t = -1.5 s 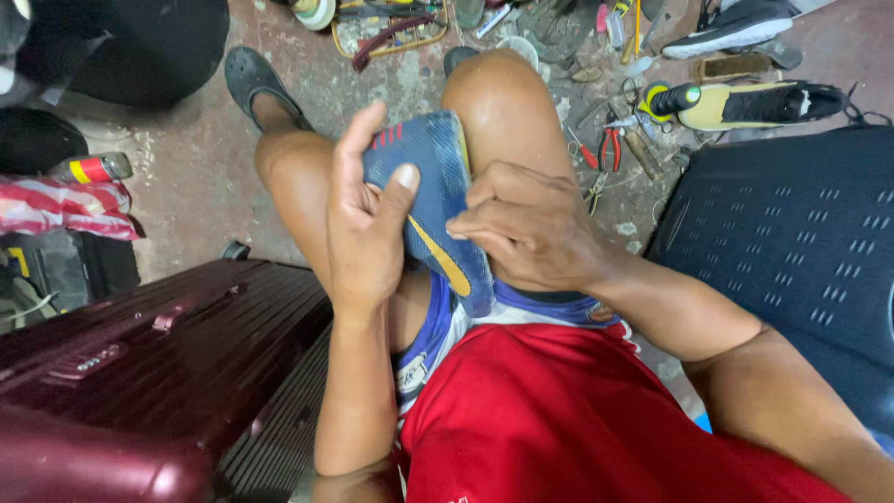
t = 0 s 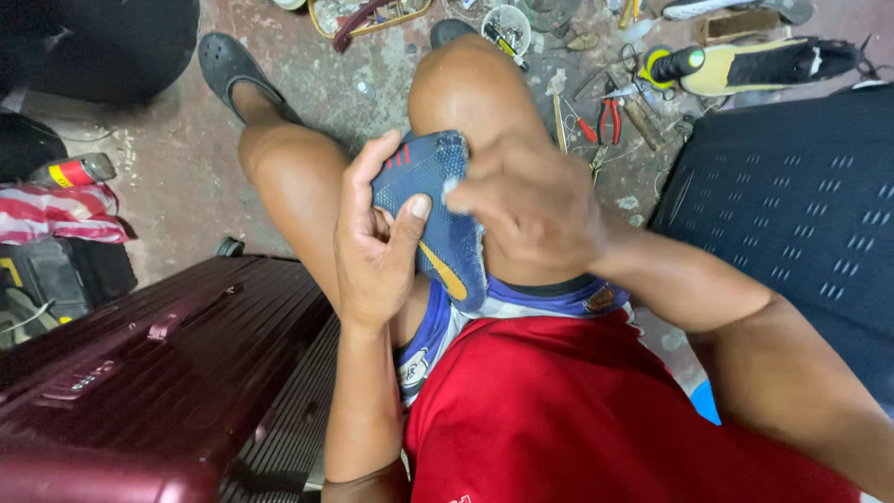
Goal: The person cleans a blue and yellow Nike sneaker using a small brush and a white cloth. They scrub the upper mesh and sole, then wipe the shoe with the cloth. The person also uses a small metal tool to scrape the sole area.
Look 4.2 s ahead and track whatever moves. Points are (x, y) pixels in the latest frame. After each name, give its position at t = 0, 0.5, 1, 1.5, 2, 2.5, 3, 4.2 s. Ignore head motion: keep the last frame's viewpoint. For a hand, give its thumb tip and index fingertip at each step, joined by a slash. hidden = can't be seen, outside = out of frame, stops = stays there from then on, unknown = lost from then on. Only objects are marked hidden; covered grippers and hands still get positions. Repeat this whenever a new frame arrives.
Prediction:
blue and yellow Nike sneaker: (432, 212) (418, 214) (418, 188) (398, 159) (356, 115) (322, 156) (302, 170) (361, 171)
small white cloth wad: (450, 191) (462, 216) (448, 154) (435, 136) (468, 144) hidden hidden (398, 179)
left hand: (425, 195)/(390, 135) (362, 166)/(352, 124) (393, 172)/(360, 131) (394, 182)/(353, 152) (426, 236)/(376, 184) (438, 241)/(361, 194) (366, 240)/(289, 210) (382, 283)/(312, 221)
right hand: (469, 210)/(461, 199) (469, 239)/(465, 232) (444, 151)/(451, 145) (440, 131)/(451, 129) (472, 146)/(481, 146) (441, 216)/(445, 207) (390, 246)/(388, 235) (391, 180)/(385, 164)

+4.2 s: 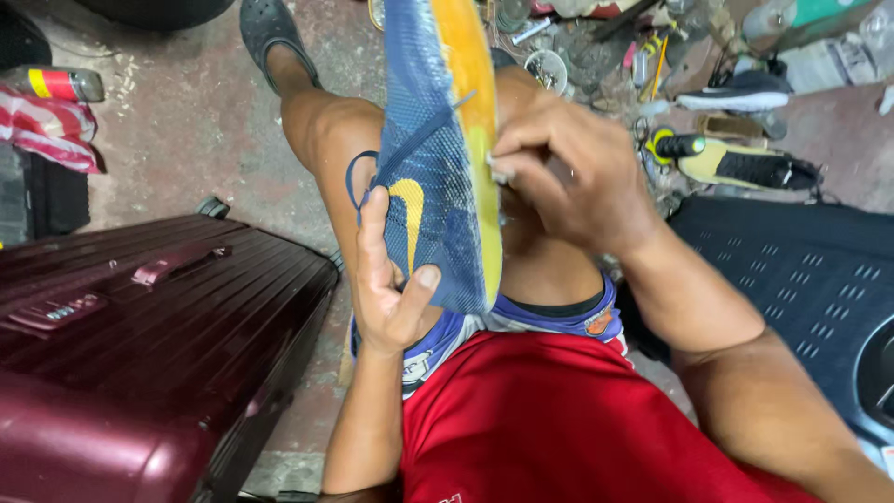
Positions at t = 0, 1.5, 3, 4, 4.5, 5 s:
blue and yellow Nike sneaker: (439, 156) (466, 150) (484, 153) stops
small white cloth wad: (497, 170) (482, 162) (521, 191) (524, 195) (532, 162) (527, 193)
left hand: (430, 271)/(375, 194) (439, 260)/(404, 168) (463, 253)/(432, 162) (466, 250)/(434, 163) (462, 249)/(425, 161) (461, 250)/(432, 158)
right hand: (488, 170)/(490, 153) (475, 202)/(488, 169) (517, 192)/(524, 168) (532, 184)/(542, 180) (530, 184)/(542, 177) (541, 197)/(542, 185)

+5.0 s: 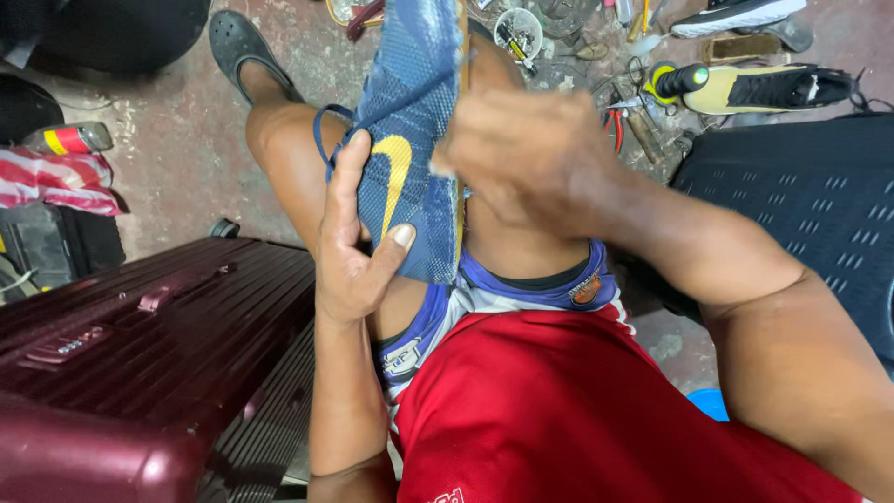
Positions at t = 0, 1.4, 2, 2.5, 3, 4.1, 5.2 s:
blue and yellow Nike sneaker: (412, 133) (405, 136) (409, 136) (411, 140) (410, 141) (371, 157) (404, 142)
small white cloth wad: (440, 165) (444, 163) (441, 152) (440, 165) (451, 189) hidden hidden
left hand: (406, 235)/(357, 148) (396, 231)/(348, 140) (389, 227)/(339, 139) (406, 227)/(357, 144) (406, 228)/(357, 142) (364, 203)/(300, 131) (398, 210)/(336, 142)
right hand: (459, 166)/(450, 153) (463, 174)/(458, 162) (453, 162)/(457, 148) (446, 162)/(461, 150) (453, 179)/(449, 172) (400, 84)/(387, 73) (430, 209)/(423, 197)

